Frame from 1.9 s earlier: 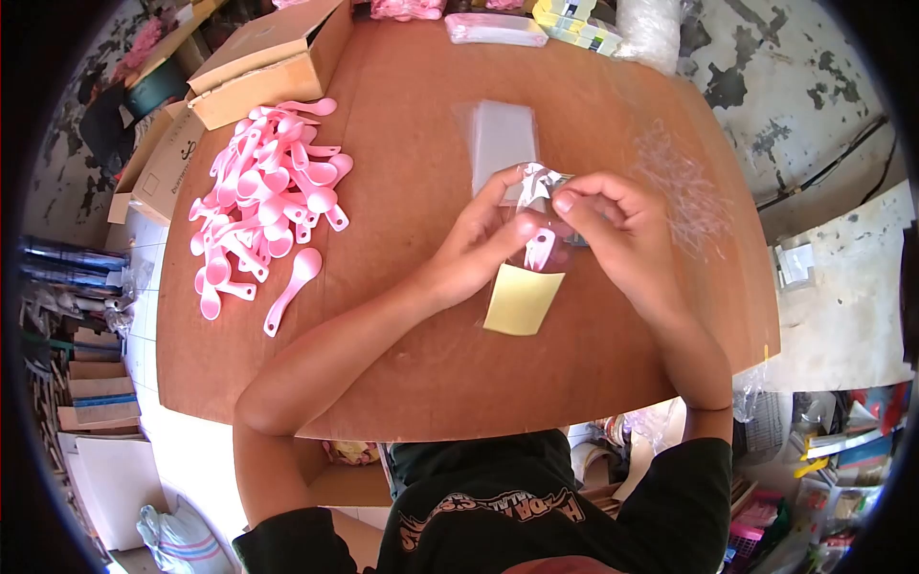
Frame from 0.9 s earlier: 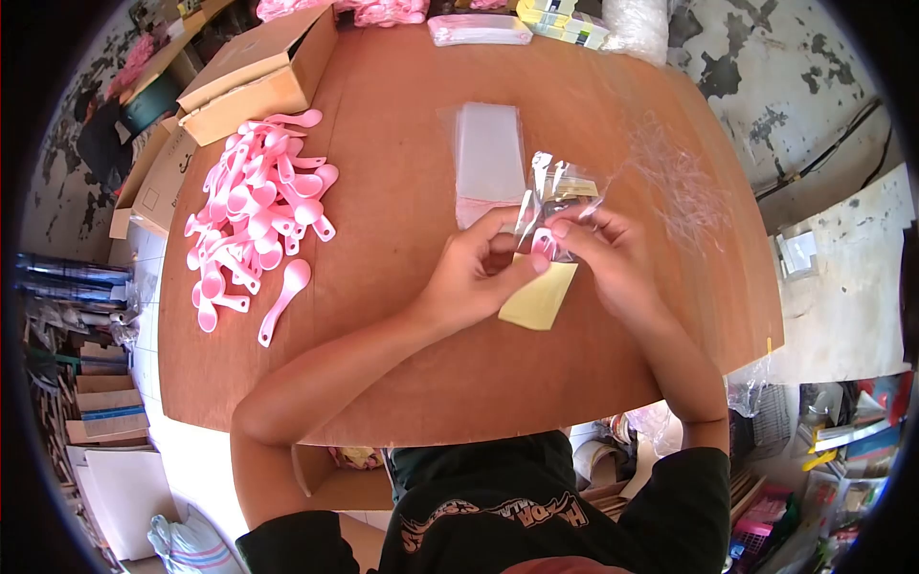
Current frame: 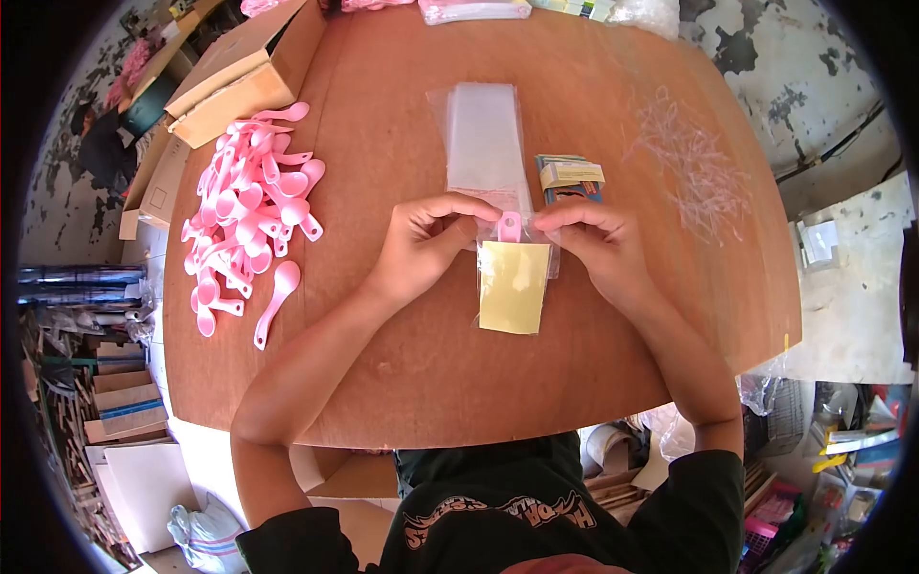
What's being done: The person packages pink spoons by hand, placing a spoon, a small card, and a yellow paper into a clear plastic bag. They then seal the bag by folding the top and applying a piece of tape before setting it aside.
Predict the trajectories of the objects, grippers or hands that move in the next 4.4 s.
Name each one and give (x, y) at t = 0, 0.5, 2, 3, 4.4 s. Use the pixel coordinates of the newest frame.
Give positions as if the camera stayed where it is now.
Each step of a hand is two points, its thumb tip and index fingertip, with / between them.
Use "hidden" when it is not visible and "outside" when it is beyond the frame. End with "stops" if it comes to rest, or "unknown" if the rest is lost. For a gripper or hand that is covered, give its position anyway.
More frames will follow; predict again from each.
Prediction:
clear plastic bag: hidden hidden (488, 156) (428, 157) (421, 185)
left hand: (474, 219)/(495, 216) (489, 231)/(492, 202) (447, 307)/(464, 277) (465, 208)/(474, 202) (471, 223)/(482, 177)
right hand: (551, 227)/(539, 225) (539, 237)/(535, 218) (493, 253)/(498, 200) (554, 243)/(543, 208) (594, 199)/(594, 185)

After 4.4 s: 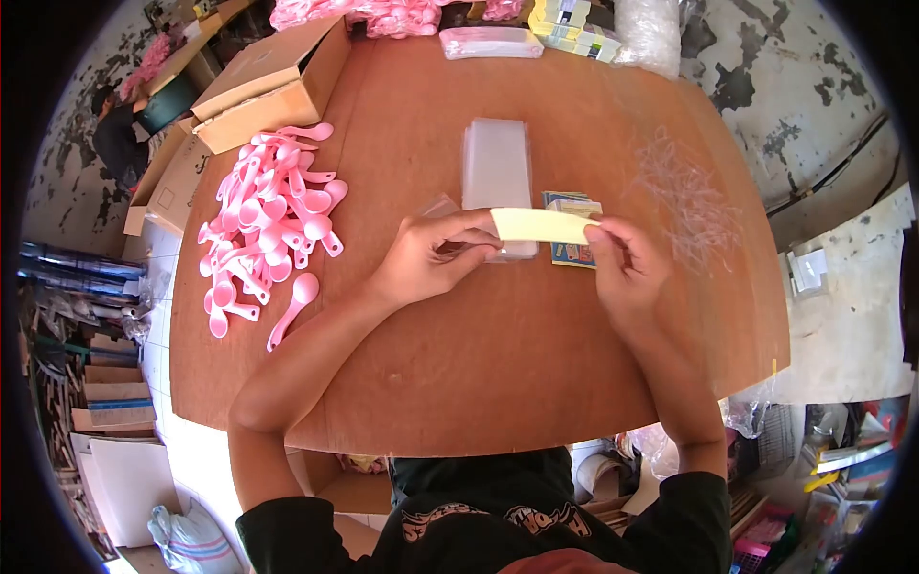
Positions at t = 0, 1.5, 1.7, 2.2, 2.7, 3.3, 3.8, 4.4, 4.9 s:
clear plastic bag: (442, 212) (481, 311) (468, 316) (479, 319) (476, 326) (485, 304) (475, 312) (452, 327) (479, 300)
yellow-backed card: (546, 225) (486, 305) (475, 314) (470, 325) (462, 336) (467, 319) (464, 320) (439, 335) (463, 320)
pink plastic spoon: (293, 309) (293, 309) (293, 309) (293, 309) (293, 309) (293, 309) (291, 312) (275, 295) (596, 213)
left hand: (485, 250)/(497, 210) (514, 286)/(523, 268) (518, 285)/(526, 264) (523, 304)/(534, 270) (518, 310)/(530, 267) (504, 291)/(517, 262) (487, 288)/(493, 265) (487, 296)/(499, 269) (506, 283)/(521, 245)
right hand: (594, 233)/(594, 220) (546, 285)/(526, 269) (542, 302)/(514, 276) (540, 327)/(508, 298) (527, 326)/(503, 312) (562, 197)/(557, 181) (282, 294)/(269, 293) (273, 310)/(235, 293) (625, 202)/(648, 172)

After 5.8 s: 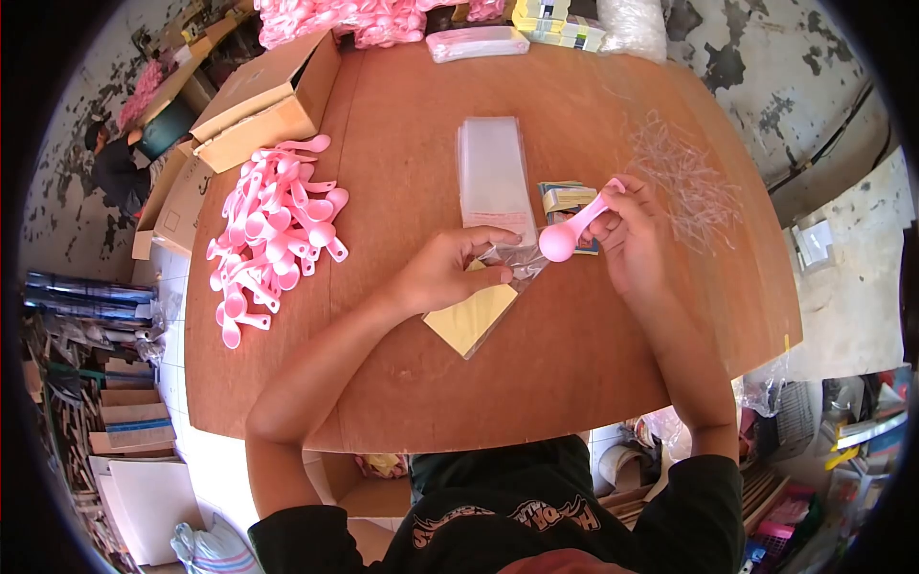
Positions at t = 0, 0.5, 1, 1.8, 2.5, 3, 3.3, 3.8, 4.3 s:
clear plastic bag: (484, 297) (484, 299) (480, 307) (483, 310) (486, 314) (488, 291) (536, 224) (534, 292) (514, 316)
yellow-backed card: (470, 314) (470, 316) (463, 329) (462, 335) (464, 339) (473, 323) (510, 256) (525, 326) (502, 349)
pink plastic spoon: (582, 221) (570, 222) (539, 242) (527, 263) (515, 281) (510, 269) (557, 208) (545, 286) (517, 298)
left hand: (508, 275)/(519, 243) (510, 280)/(523, 245) (516, 280)/(524, 256) (510, 254)/(521, 260) (513, 257)/(522, 266) (490, 234)/(520, 242) (463, 215)/(519, 225) (454, 215)/(507, 219) (524, 287)/(541, 251)
right hand: (613, 189)/(613, 180) (597, 196)/(602, 180) (565, 220)/(573, 201) (556, 224)/(563, 215) (538, 248)/(534, 238) (533, 276)/(518, 214) (570, 219)/(569, 130) (567, 249)/(535, 204) (541, 241)/(529, 222)

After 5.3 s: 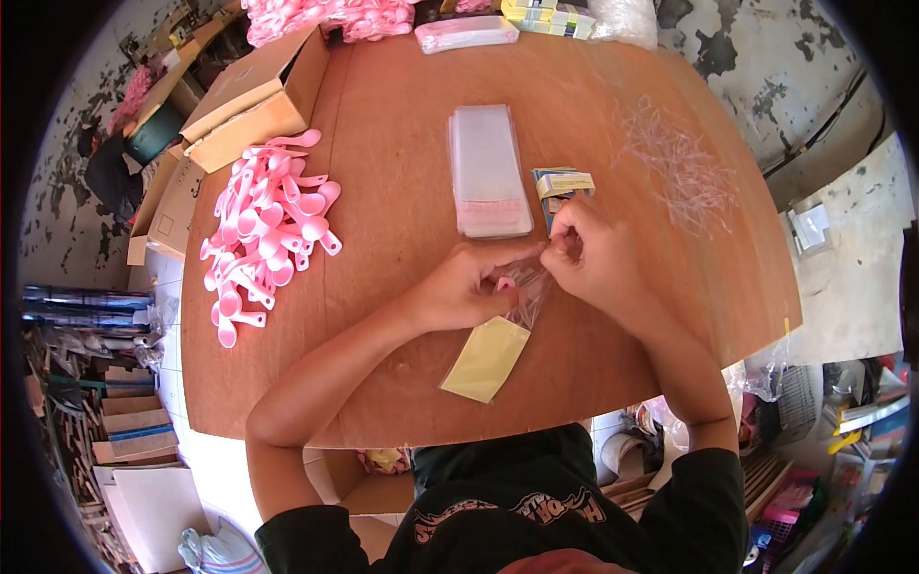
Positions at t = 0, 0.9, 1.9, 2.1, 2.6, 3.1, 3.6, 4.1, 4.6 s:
right hand: (552, 244)/(564, 240) (542, 252)/(548, 249) (532, 255)/(540, 245) (536, 252)/(537, 243) (541, 256)/(545, 252) (543, 259)/(555, 256) (573, 221)/(582, 220) (542, 250)/(552, 244) (547, 257)/(552, 254)

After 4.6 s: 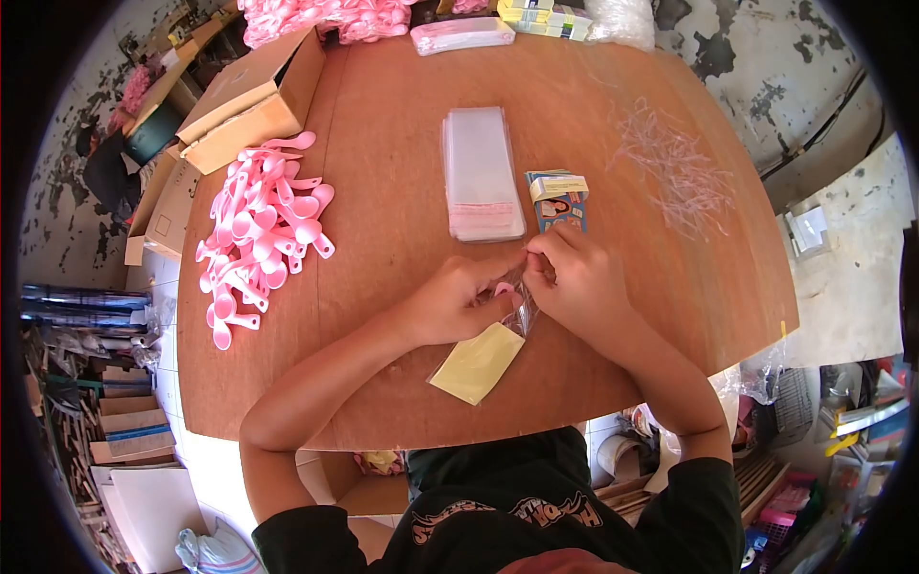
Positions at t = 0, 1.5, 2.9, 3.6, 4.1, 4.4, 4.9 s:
clear plastic bag: (492, 333) (499, 314) (495, 321) (495, 319) (491, 308) stops
yellow-backed card: (478, 363) (471, 351) (467, 358) (467, 356) (471, 345) (472, 342) (473, 338)
pink plastic spoon: (503, 293) (485, 304) (487, 311) (486, 307) (481, 295) stops
left hand: (512, 298)/(533, 256) (508, 272)/(526, 255) (515, 281)/(528, 273) (512, 271)/(521, 279) (494, 243)/(516, 259) (490, 240)/(513, 256) (489, 237)/(514, 251)
right hand: (538, 261)/(543, 258) (558, 229)/(558, 231) (543, 230)/(543, 232) (553, 235)/(553, 240) (561, 224)/(562, 231) (567, 217)/(568, 225) (572, 213)/(569, 222)

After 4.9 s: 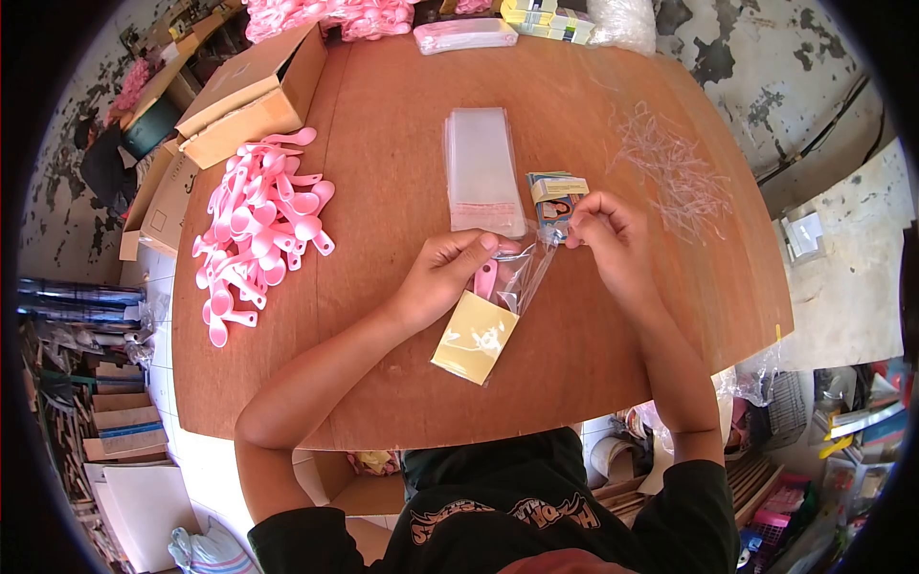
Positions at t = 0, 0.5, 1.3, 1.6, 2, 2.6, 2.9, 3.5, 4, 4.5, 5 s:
clear plastic bag: (491, 304) (490, 301) (489, 284) (491, 281) (493, 283) (493, 285) (492, 285) (495, 283) (504, 226) (558, 193) (521, 248)
yellow-backed card: (475, 337) (475, 336) (485, 323) (485, 322) (487, 324) (486, 326) (486, 329) (486, 327) (499, 258) (556, 218) (507, 298)
pink plastic spoon: (484, 290) (481, 287) (476, 272) (477, 272) (480, 272) (482, 274) (481, 275) (481, 275) (490, 210) (551, 183) (498, 250)
thin clear adhesive backing strip: (549, 241) (554, 229) (608, 172) (662, 140) (672, 145) (681, 152) (709, 118) hidden hidden hidden hidden
left hand: (493, 237)/(516, 251) (485, 229)/(512, 248) (463, 211)/(495, 224) (468, 211)/(501, 226) (473, 215)/(500, 231) (475, 218)/(503, 236) (476, 217)/(503, 236) (475, 217)/(502, 232) (431, 206)/(473, 179) (495, 274)/(465, 176) (522, 293)/(525, 242)
right hand: (575, 214)/(572, 223) (585, 209)/(582, 218) (646, 166)/(637, 173) (689, 140)/(684, 141) (693, 154)/(693, 155) (713, 162)/(698, 154) (746, 143)/(727, 122) (695, 190)/(686, 180) (530, 184)/(525, 175) (594, 159)/(592, 158) (556, 240)/(545, 213)

